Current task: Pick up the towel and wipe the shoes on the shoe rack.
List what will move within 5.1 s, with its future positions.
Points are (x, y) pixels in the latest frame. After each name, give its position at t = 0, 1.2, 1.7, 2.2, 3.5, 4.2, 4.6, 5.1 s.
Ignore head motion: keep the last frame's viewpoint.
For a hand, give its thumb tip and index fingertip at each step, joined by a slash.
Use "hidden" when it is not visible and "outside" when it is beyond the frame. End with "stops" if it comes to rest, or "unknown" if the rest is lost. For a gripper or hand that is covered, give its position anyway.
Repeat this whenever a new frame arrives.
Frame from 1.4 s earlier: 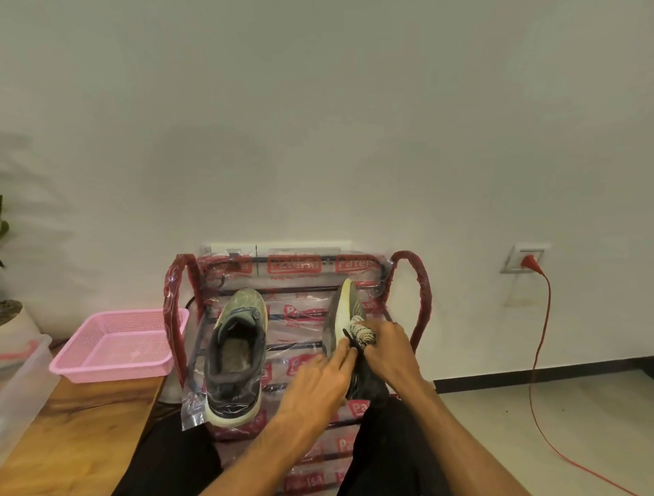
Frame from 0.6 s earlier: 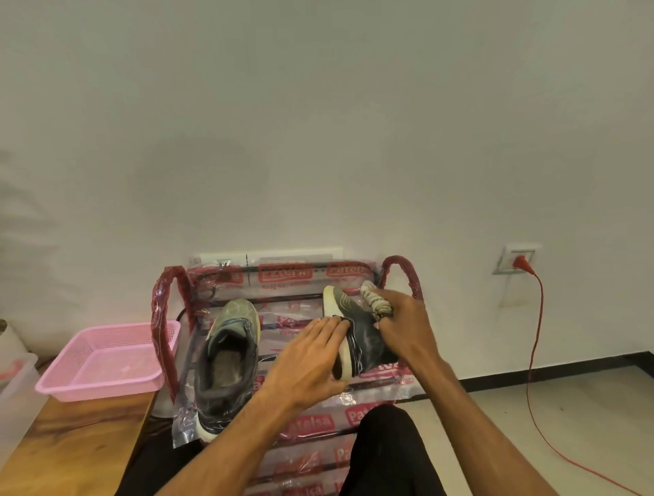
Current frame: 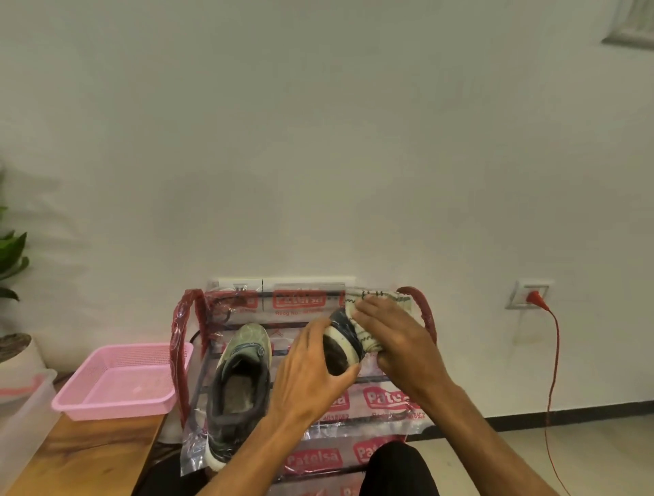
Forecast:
white checked towel: (372, 315) (349, 319) (360, 322) (359, 329) (357, 319) (390, 309) (345, 343) (344, 338)
grey sneaker with white sole: (342, 340) (334, 354) (344, 362) (348, 363) (342, 356) (328, 326) (323, 329) (329, 326)
left hand: (362, 361)/(332, 313) (351, 383)/(333, 348) (365, 396)/(351, 363) (362, 414)/(353, 377) (367, 383)/(346, 351) (351, 345)/(319, 320) (334, 366)/(321, 339) (337, 358)/(331, 341)
right hand: (378, 346)/(358, 310) (352, 354)/(329, 335) (357, 370)/(342, 346) (361, 372)/(344, 349) (356, 353)/(340, 331) (386, 343)/(378, 307) (348, 368)/(335, 341) (343, 362)/(337, 339)

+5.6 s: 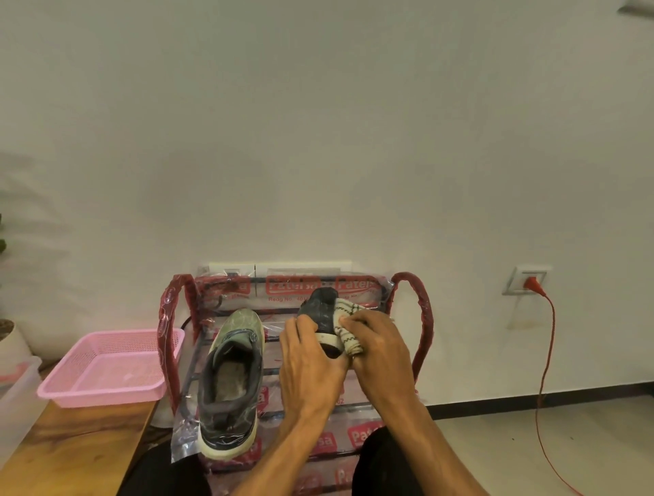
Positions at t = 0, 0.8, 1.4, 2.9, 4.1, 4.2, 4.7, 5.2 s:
white checked towel: (348, 325) (337, 323) (350, 329) (366, 329) (377, 315) (378, 320) (387, 337) (379, 340)
grey sneaker with white sole: (321, 321) (318, 317) (322, 322) (341, 332) (350, 348) (351, 351) (341, 370) (332, 370)
left hand: (344, 349)/(319, 328) (335, 351)/(323, 326) (351, 347)/(319, 328) (350, 363)/(332, 318) (362, 302)/(357, 297) (360, 308)/(356, 298) (364, 354)/(371, 322) (359, 349)/(369, 325)
right hand: (349, 351)/(343, 323) (333, 349)/(326, 322) (353, 347)/(346, 317) (370, 354)/(360, 318) (376, 339)/(372, 308) (374, 344)/(371, 314) (383, 360)/(383, 330) (369, 365)/(373, 335)

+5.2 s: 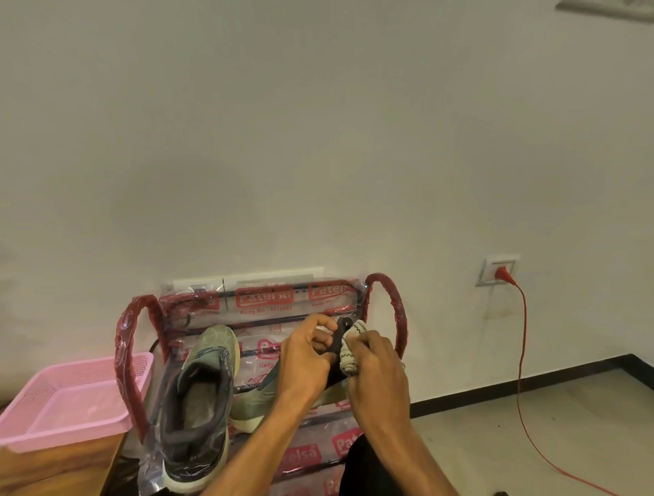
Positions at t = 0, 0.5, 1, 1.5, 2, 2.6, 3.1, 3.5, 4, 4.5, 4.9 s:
white checked towel: (352, 346) (354, 338) (344, 342) (372, 314) (367, 349) (373, 341) (322, 367) (329, 377) (305, 395) (299, 403) (302, 402)
grey sneaker with white sole: (305, 382) (303, 381) (300, 379) (324, 353) (306, 351) (315, 340) (307, 361) (298, 371) (296, 369) (299, 367) (293, 365)
left hand: (332, 358)/(339, 332) (333, 362)/(336, 321) (325, 355)/(327, 318) (330, 337)/(327, 289) (305, 342)/(310, 292) (312, 319)/(326, 297) (287, 395)/(311, 379) (277, 421)/(291, 389) (283, 404)/(290, 390) (282, 401)/(289, 391) (283, 398)/(287, 387)
right hand: (343, 373)/(345, 342) (354, 365)/(350, 334) (338, 377)/(336, 345) (374, 323)/(369, 308) (362, 332)/(354, 326) (376, 338)/(366, 320) (320, 378)/(310, 362) (326, 386)/(321, 369) (312, 415)/(304, 380) (300, 420)/(292, 397) (304, 420)/(292, 399)

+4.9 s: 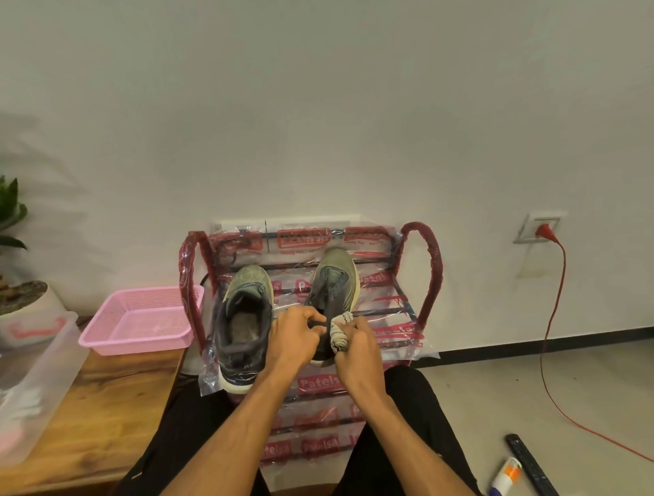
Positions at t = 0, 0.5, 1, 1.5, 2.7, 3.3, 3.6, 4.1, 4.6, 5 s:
white checked towel: (340, 331) (349, 352) (354, 339) (344, 362) (374, 367) (350, 353) (342, 353) (349, 350) (360, 352) (392, 322)
left hand: (324, 326)/(327, 317) (338, 330)/(340, 323) (340, 331)/(341, 324) (338, 328)/(338, 323) (336, 346)/(338, 328) (348, 325)/(348, 319) (345, 327)/(345, 321) (343, 327)/(343, 319) stops
right hand: (342, 346)/(331, 328) (344, 368)/(341, 339) (351, 352)/(344, 330) (345, 379)/(340, 361) (368, 358)/(367, 363) (350, 370)/(348, 342) (344, 389)/(344, 356) (352, 378)/(343, 345) (360, 360)/(350, 337) (391, 330)/(393, 308)

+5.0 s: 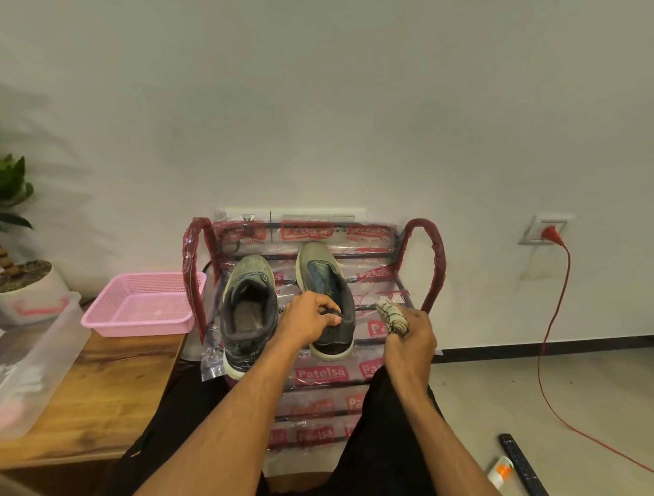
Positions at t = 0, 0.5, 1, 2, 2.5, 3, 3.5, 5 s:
white checked towel: (392, 317) (345, 339) (353, 326) (376, 298) (363, 281) (369, 289) (364, 303) (383, 309)
grey sneaker with white sole: (326, 299) (319, 295) (318, 296) (327, 301) (330, 304) (332, 310) (333, 309) (347, 310)
left hand: (340, 322)/(342, 316) (339, 320)/(343, 316) (335, 332)/(334, 326) (351, 324)/(343, 278) (356, 306)/(351, 279) (327, 301)/(341, 273) (327, 277)/(341, 268) (348, 284)/(346, 280)
right hand: (391, 325)/(394, 303) (349, 355)/(347, 327) (353, 342)/(346, 338) (374, 301)/(369, 300) (369, 288)/(361, 282) (369, 294)/(361, 292) (361, 307)/(356, 313) (384, 308)/(374, 306)

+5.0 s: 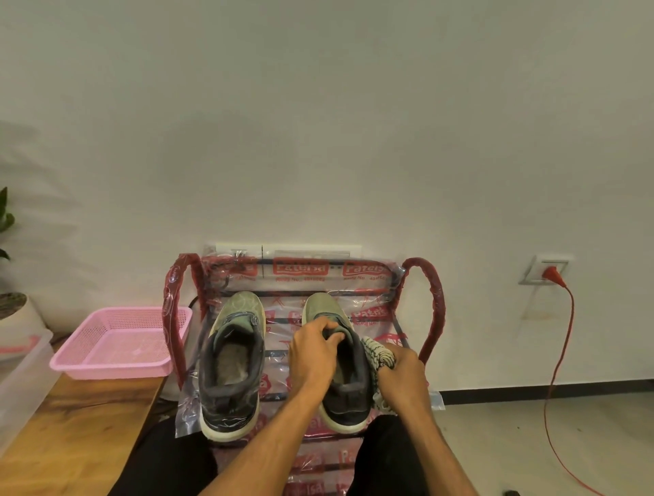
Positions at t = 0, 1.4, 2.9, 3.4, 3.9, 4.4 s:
white checked towel: (378, 359) (404, 315) (292, 324) (259, 361) (275, 329) (280, 333)
grey sneaker with white sole: (338, 360) (353, 354) stops
grey sneaker with white sole: (232, 365) (232, 365) (267, 356) (256, 370) (278, 371) (273, 371)
left hand: (341, 330)/(339, 325) (283, 331)/(287, 311) (254, 339)/(242, 318) (244, 369)/(229, 342) (262, 360)/(251, 333) (255, 361)/(244, 334)
right hand: (378, 358)/(368, 355) (408, 313)/(400, 292) (297, 335)/(278, 322) (272, 373)/(252, 350) (284, 368)/(264, 339) (275, 359)/(260, 342)

